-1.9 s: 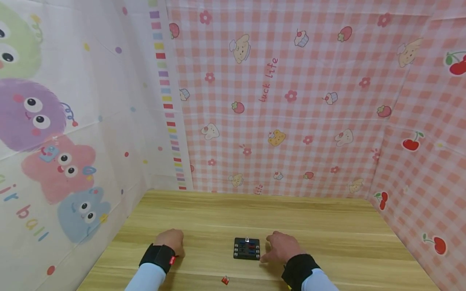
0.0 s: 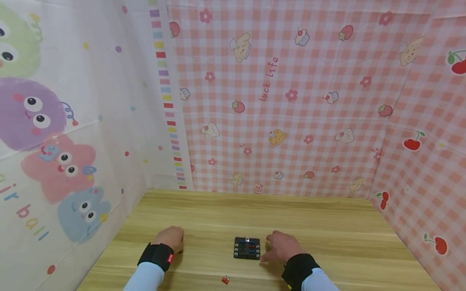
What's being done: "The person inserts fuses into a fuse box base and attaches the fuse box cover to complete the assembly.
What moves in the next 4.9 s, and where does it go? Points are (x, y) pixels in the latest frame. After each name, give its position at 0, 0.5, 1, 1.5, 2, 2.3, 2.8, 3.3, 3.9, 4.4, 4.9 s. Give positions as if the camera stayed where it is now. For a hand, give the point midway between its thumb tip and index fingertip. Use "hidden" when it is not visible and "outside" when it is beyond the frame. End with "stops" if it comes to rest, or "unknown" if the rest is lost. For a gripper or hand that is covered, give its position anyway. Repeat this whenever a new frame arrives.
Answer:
left hand: (183, 241) (183, 245) (185, 243) (185, 243) (186, 242) (185, 243) (187, 240) (194, 237) (203, 235) (209, 235) (213, 234)

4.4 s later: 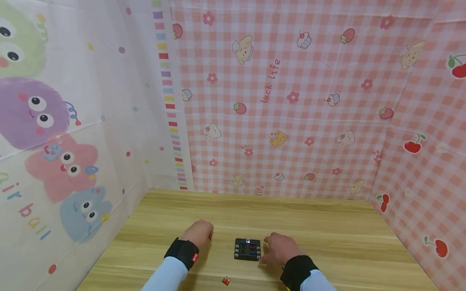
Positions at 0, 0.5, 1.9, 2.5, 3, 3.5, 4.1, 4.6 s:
red blade fuse: hidden hidden (231, 241) (236, 240) (240, 240) hidden hidden hidden
left hand: (210, 236) (214, 235) (228, 237) (234, 237) (239, 237) stops
right hand: (261, 247) (260, 248) (257, 248) (254, 248) (250, 249) stops

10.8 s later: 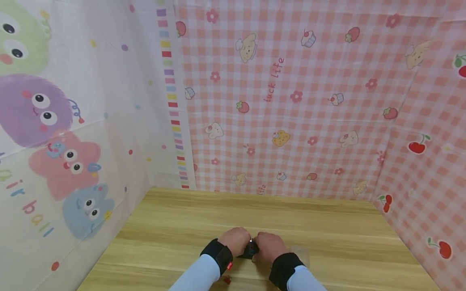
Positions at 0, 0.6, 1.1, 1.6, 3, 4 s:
left hand: (243, 241) (243, 241) (243, 241) (242, 242) (235, 245) (230, 257)

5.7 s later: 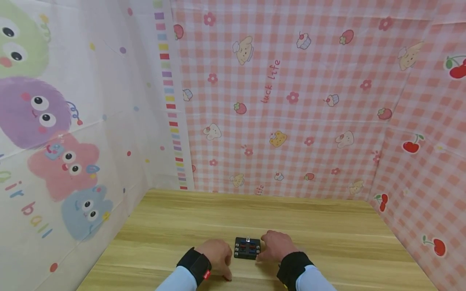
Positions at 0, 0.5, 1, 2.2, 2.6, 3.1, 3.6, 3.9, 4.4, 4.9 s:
left hand: (228, 265) (227, 262) (223, 261) (223, 257) stops

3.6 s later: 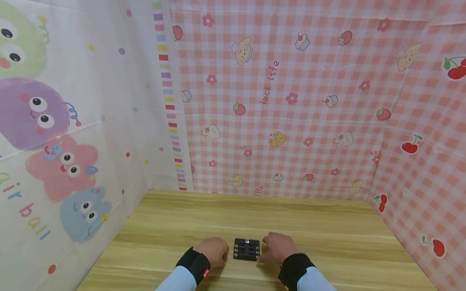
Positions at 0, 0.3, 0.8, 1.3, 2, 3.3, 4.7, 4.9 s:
left hand: (222, 256) (221, 255) (220, 257) (219, 257) (218, 257) (218, 255) (221, 246) (222, 245)

